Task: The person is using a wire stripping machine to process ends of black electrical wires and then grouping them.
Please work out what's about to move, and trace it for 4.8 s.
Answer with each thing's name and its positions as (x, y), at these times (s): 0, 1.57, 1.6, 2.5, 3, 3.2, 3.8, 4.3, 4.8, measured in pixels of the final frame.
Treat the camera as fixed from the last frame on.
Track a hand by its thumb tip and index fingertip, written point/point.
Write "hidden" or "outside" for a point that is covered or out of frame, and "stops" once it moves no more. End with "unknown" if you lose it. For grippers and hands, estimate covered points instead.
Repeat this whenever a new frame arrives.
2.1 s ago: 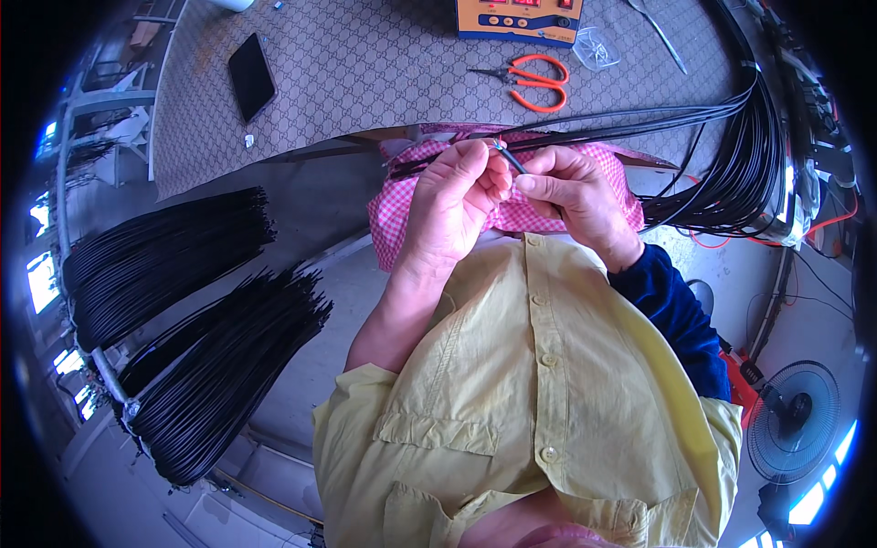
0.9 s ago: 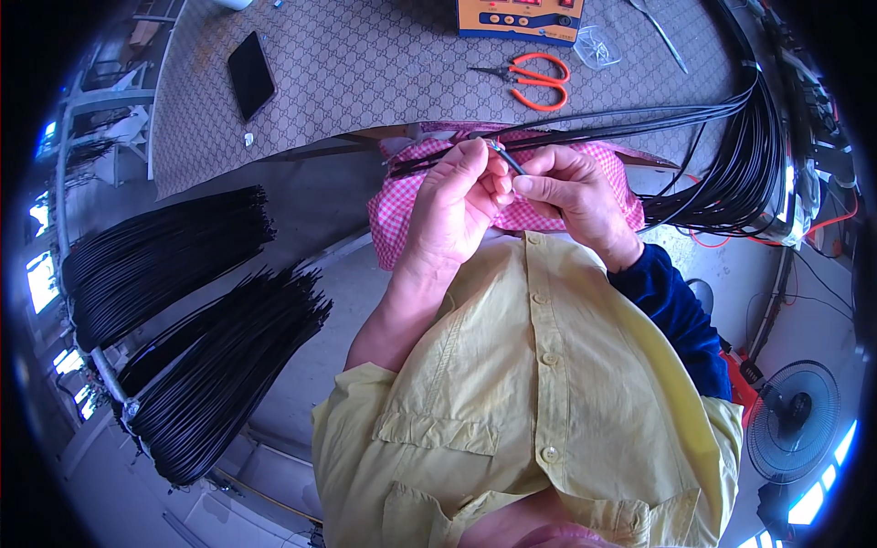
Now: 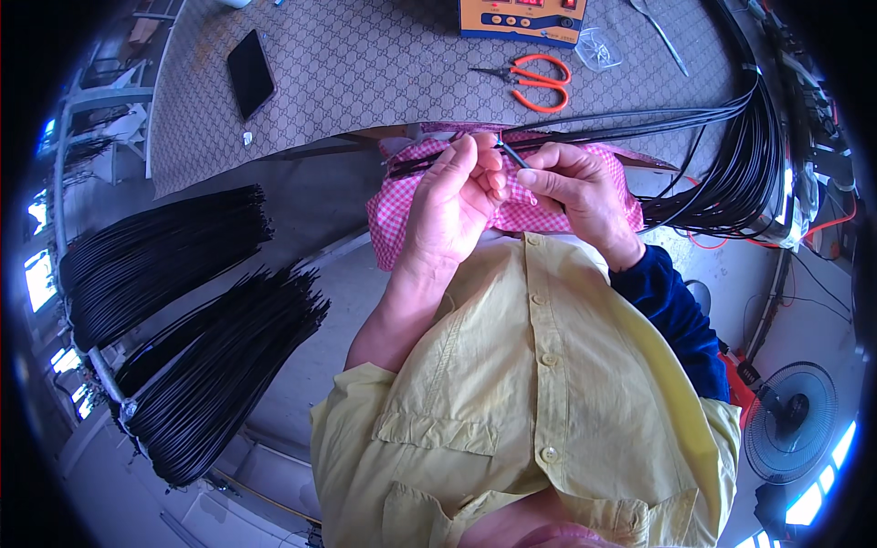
single black cable with stripped end: (517, 158) (603, 93) (611, 82) (625, 60) (625, 64) (624, 60) outside outside outside
left hand: (465, 141)/(487, 141) (492, 127)/(514, 129) (492, 129)/(513, 130) (489, 140)/(505, 138) (492, 144)/(505, 143) (490, 142)/(504, 142) (479, 130)/(492, 130) stops
right hand: (527, 174)/(529, 171) (611, 111)/(605, 102) (621, 101)/(617, 94) (639, 63)/(642, 69) (636, 66)/(638, 65) (637, 64)/(639, 62) outside outside outside

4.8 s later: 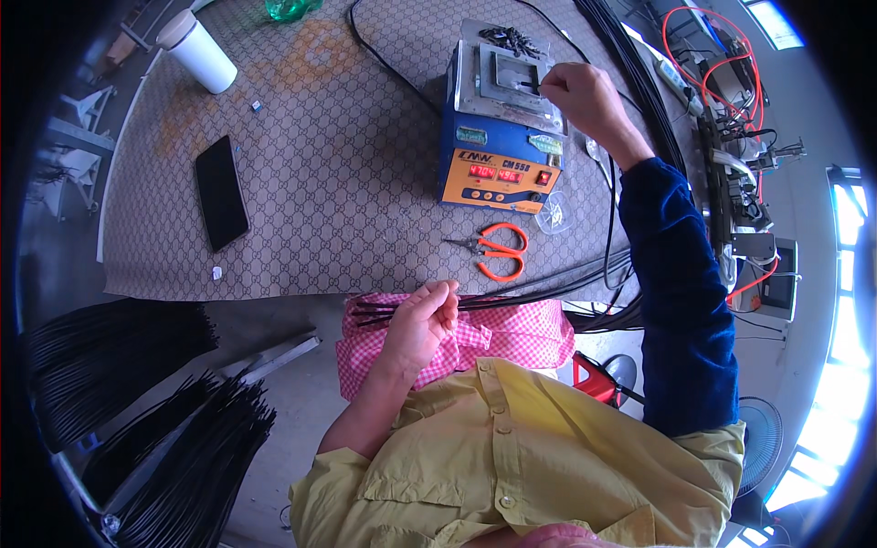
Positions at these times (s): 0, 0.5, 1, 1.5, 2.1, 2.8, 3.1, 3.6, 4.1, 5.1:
single black cable with stripped end: (533, 85) (540, 81) (544, 76) (529, 82) (531, 79) (527, 80) (535, 72) (534, 77) (528, 81) (546, 190)
right hand: (547, 85)/(551, 83) (553, 82)/(557, 80) (558, 75)/(558, 69) (553, 80)/(546, 79) (554, 79)/(551, 79) (544, 69)/(541, 68) (553, 62)/(548, 60) (547, 64)/(550, 65) (542, 67)/(543, 68) (564, 189)/(548, 185)

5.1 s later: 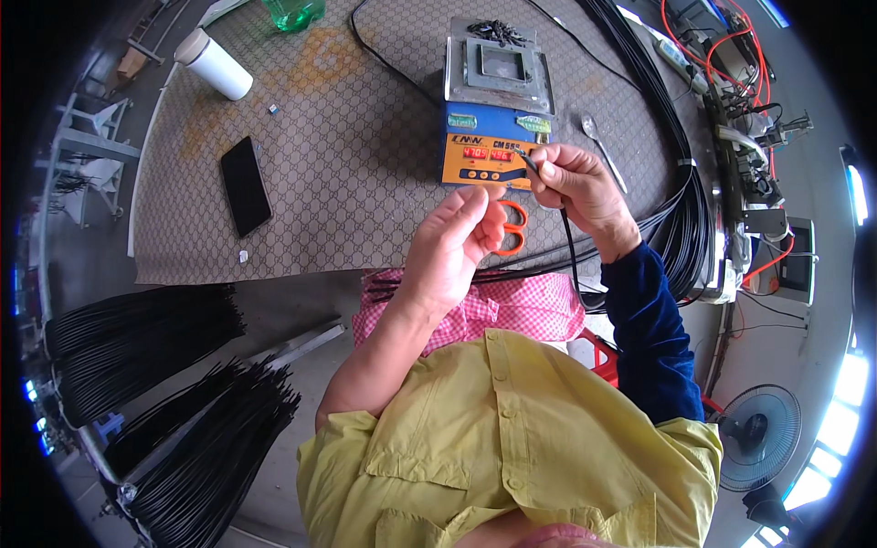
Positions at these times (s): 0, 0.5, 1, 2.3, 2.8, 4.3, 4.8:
single black cable with stripped end: (530, 164) (519, 177) (514, 187) (515, 70) (516, 69) (482, 233) (471, 232)
left hand: (475, 195)/(498, 192) (473, 173)/(503, 175) (466, 176)/(498, 182) (453, 243)/(463, 242) (453, 244)/(464, 243) (462, 208)/(476, 200) (456, 209)/(470, 201)
right hand: (546, 162)/(532, 160) (535, 183)/(521, 176) (526, 197)/(522, 185) (529, 62)/(524, 62) (530, 61)/(527, 61) unknown

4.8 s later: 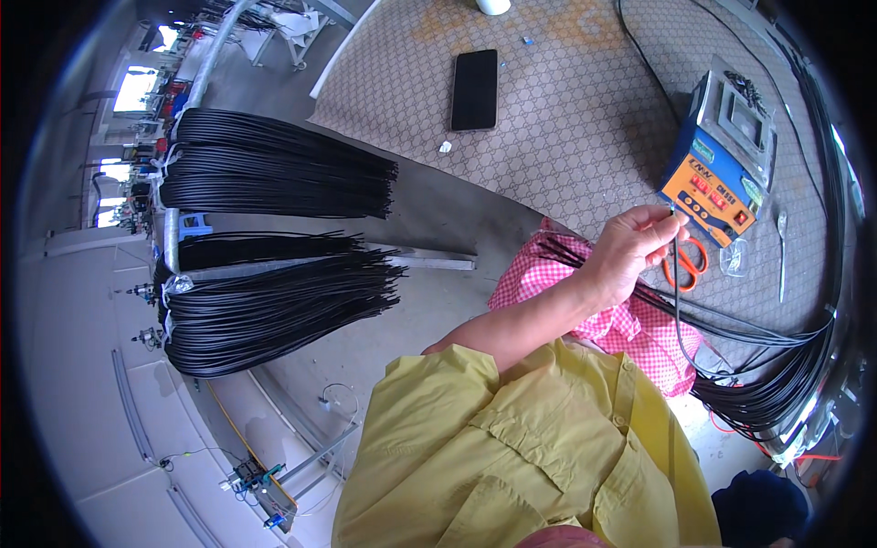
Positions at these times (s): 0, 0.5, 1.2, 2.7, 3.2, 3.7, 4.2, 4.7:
single black cable with stripped end: (676, 247) (672, 262) (655, 283) (653, 290) stops
left hand: (675, 219)/(686, 220) (667, 224)/(676, 227) (658, 252)/(669, 249) (656, 267)/(660, 256) stops

